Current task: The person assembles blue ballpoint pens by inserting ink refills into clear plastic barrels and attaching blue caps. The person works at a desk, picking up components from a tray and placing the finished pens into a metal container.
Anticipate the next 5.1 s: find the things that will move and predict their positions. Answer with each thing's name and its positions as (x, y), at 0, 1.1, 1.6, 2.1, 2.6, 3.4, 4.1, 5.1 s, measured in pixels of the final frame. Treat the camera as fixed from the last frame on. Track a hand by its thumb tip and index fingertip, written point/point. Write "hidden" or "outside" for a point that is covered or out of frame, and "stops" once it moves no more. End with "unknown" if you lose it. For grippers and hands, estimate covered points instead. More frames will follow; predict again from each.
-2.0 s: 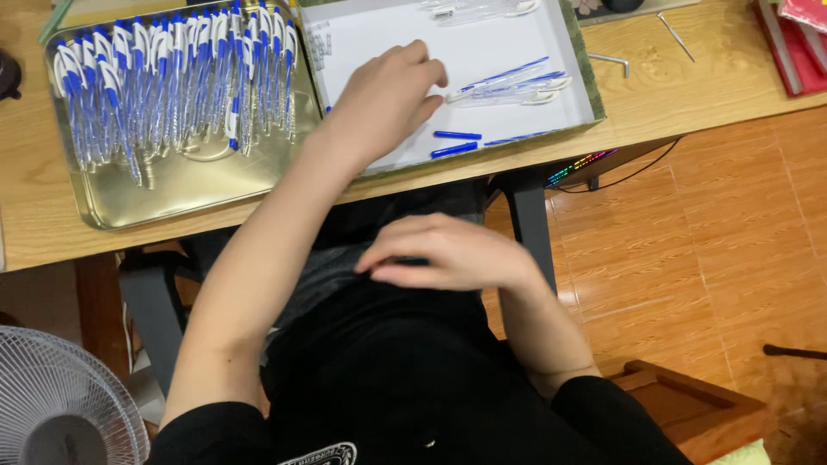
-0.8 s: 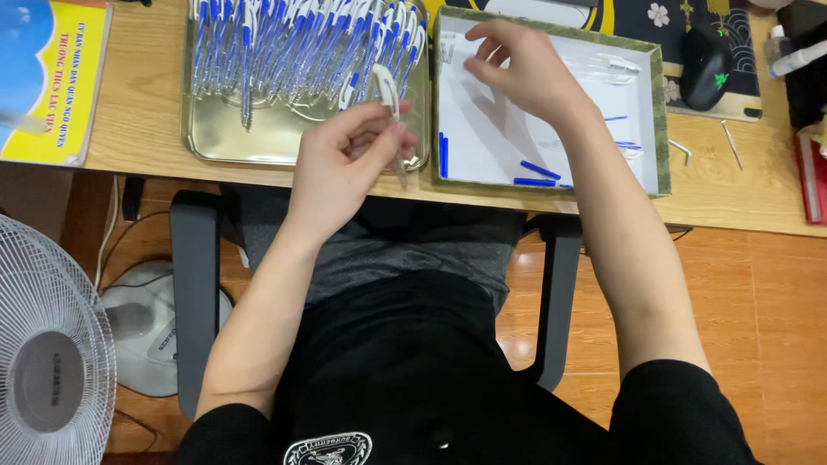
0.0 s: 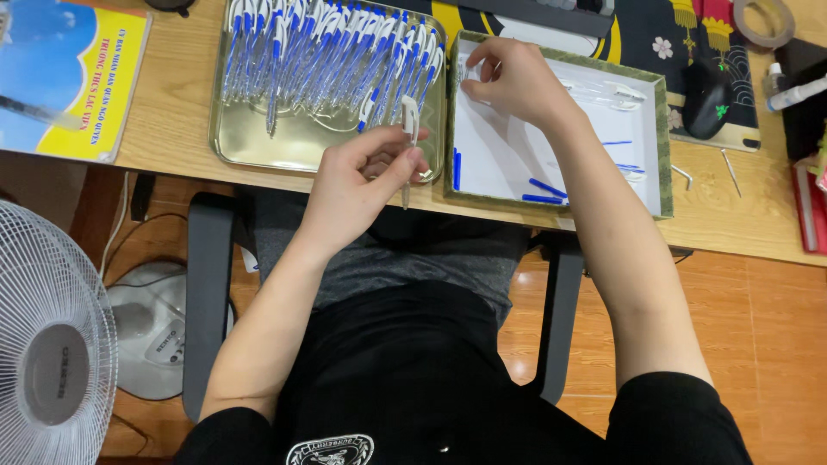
clear pen barrel with white clip: (408, 146) (472, 204) (475, 205) (465, 203) (459, 202) (474, 197) (465, 201) (481, 208)
thin blue ink refill: (612, 143) (612, 143) (612, 143) (612, 143) (583, 136) (544, 175) (488, 177) (501, 183)
blue plastic pen cap: (548, 189) (548, 189) (548, 189) (548, 189) (548, 189) (548, 189) (548, 189) (550, 143)
small metal spring: (465, 80) (500, 176) (505, 179) hidden hidden hidden hidden hidden
left hand: (417, 157)/(425, 144) (466, 220)/(480, 204) (465, 226)/(482, 208) (468, 221)/(476, 204) (473, 210)/(467, 129) (472, 211)/(504, 159) (464, 217)/(487, 170) (479, 227)/(503, 180)
right hand: (468, 86)/(470, 74) (497, 199)/(499, 162) (506, 189)/(512, 168) (599, 112)/(598, 118) (609, 146)/(605, 148) (576, 170)/(574, 173) (593, 93)/(585, 89) (561, 134)/(571, 124)

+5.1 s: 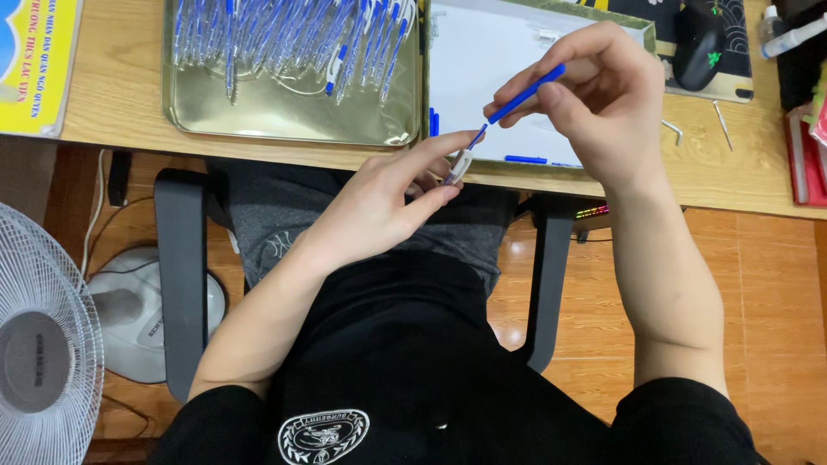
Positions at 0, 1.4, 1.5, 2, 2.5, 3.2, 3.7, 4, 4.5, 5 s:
clear pen barrel with white clip: (456, 171) (453, 187) (453, 187) (406, 131) (403, 163) (424, 162) (321, 72) outside hidden hidden
blue plastic pen cap: (526, 93) (476, 145) (474, 145) (346, 101) (330, 160) (365, 152) (257, 2) hidden hidden hidden
left hand: (454, 191)/(477, 137) (454, 192)/(477, 142) (453, 189)/(476, 141) (405, 140)/(395, 107) (409, 182)/(410, 160) (392, 171)/(396, 105) (336, 61)/(337, 43) outside/(187, 4) (425, 41)/(416, 37) (531, 121)/(556, 134)
right hand: (536, 81)/(547, 69) (498, 142)/(483, 141) (496, 141)/(481, 144) (446, 186)/(450, 155) (458, 177)/(466, 169) (464, 179)/(475, 177) (448, 183)/(452, 144) (472, 182)/(470, 157) (559, 177)/(553, 182) (706, 176)/(694, 176)

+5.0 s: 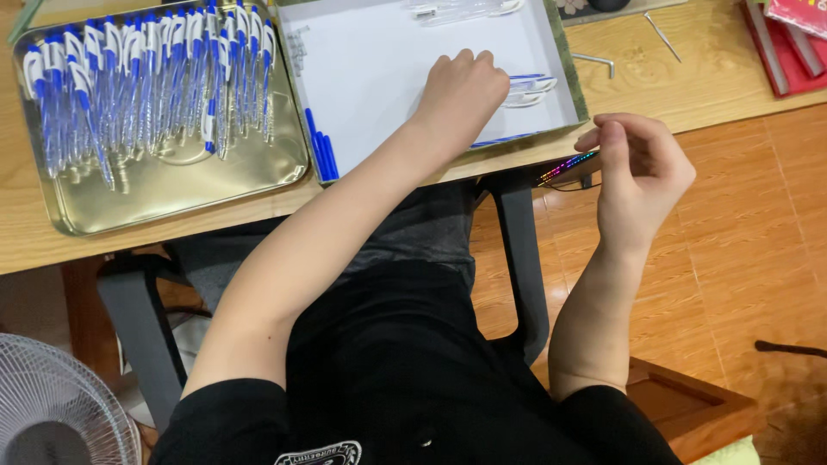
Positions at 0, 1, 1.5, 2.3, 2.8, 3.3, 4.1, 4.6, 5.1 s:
clear pen barrel with white clip: (513, 87) (136, 220) (165, 221) (202, 226) (209, 212) (243, 212) (246, 232) (227, 219) (223, 221)
thin blue ink refill: (521, 76) (521, 76) (521, 76) (521, 76) (481, 73) (472, 43) (370, 130) (320, 172) hidden
small metal spring: hidden (294, 40) (311, 21) (240, 197) hidden hidden hidden hidden hidden
left hand: (448, 102)/(476, 108) (214, 203)/(135, 129) (226, 193)/(166, 130) (264, 208)/(255, 182) (271, 205)/(246, 186) (300, 207)/(268, 191) (308, 220)/(281, 203) (288, 210)/(258, 193) (285, 206)/(257, 191)
right hand: (611, 120)/(601, 122) (323, 39)/(297, 26) (322, 22)/(319, 24) (252, 201)/(235, 197) (470, 91)/(476, 110) (467, 59)/(476, 54) (280, 166)/(292, 153) (324, 167)/(313, 133) (319, 149)/(321, 141)

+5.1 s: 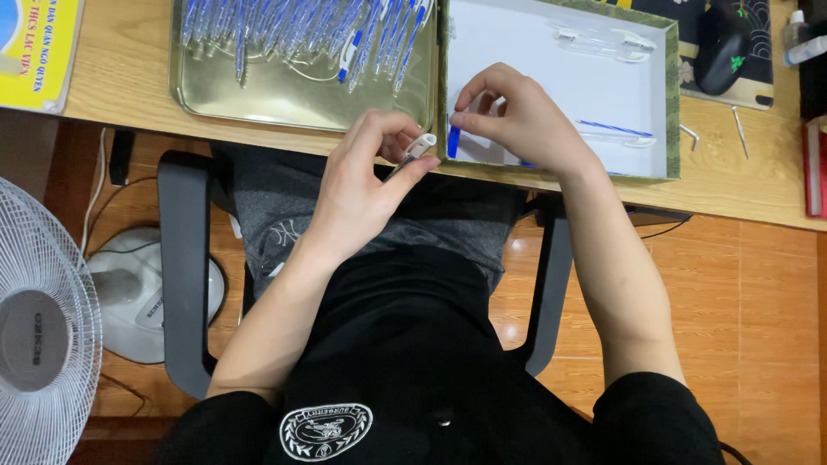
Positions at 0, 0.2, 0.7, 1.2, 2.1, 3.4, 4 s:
clear pen barrel with white clip: (413, 152) (411, 152) (411, 153) (415, 154) (411, 160) (411, 164) (431, 167)
blue plastic pen cap: (454, 138) (455, 136) (466, 114) (527, 63) (465, 138) (463, 156) (466, 159)
left hand: (434, 160)/(419, 137) (432, 160)/(417, 138) (431, 161)/(420, 139) (435, 161)/(423, 142) (432, 161)/(425, 145) (437, 162)/(435, 148) (451, 166)/(458, 147)
right hand: (455, 120)/(461, 113) (455, 117)/(462, 114) (472, 93)/(482, 85) (554, 49)/(579, 22) (486, 136)/(497, 130) (502, 156)/(494, 121) (474, 193)/(462, 153)

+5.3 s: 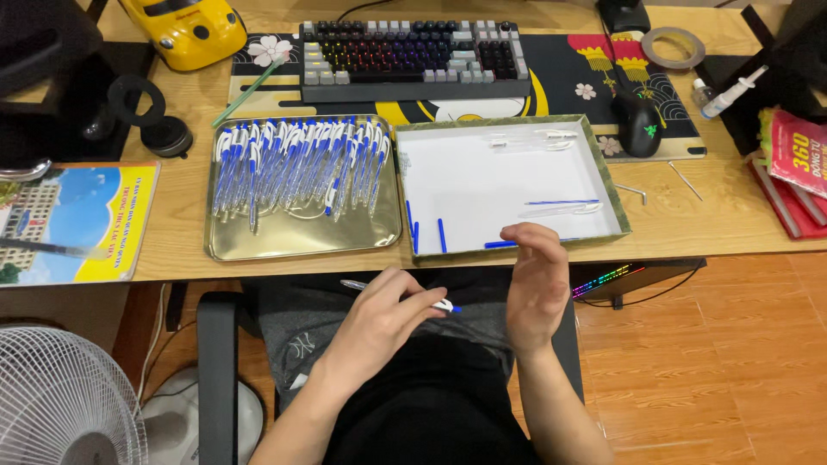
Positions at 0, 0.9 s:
clear pen barrel with white clip: (399, 296) (340, 251)
blue plastic pen cap: (455, 310) (292, 219)
left hand: (442, 309)/(445, 294) (305, 226)/(304, 198)
right hand: (565, 288)/(518, 237) (521, 267)/(497, 234)

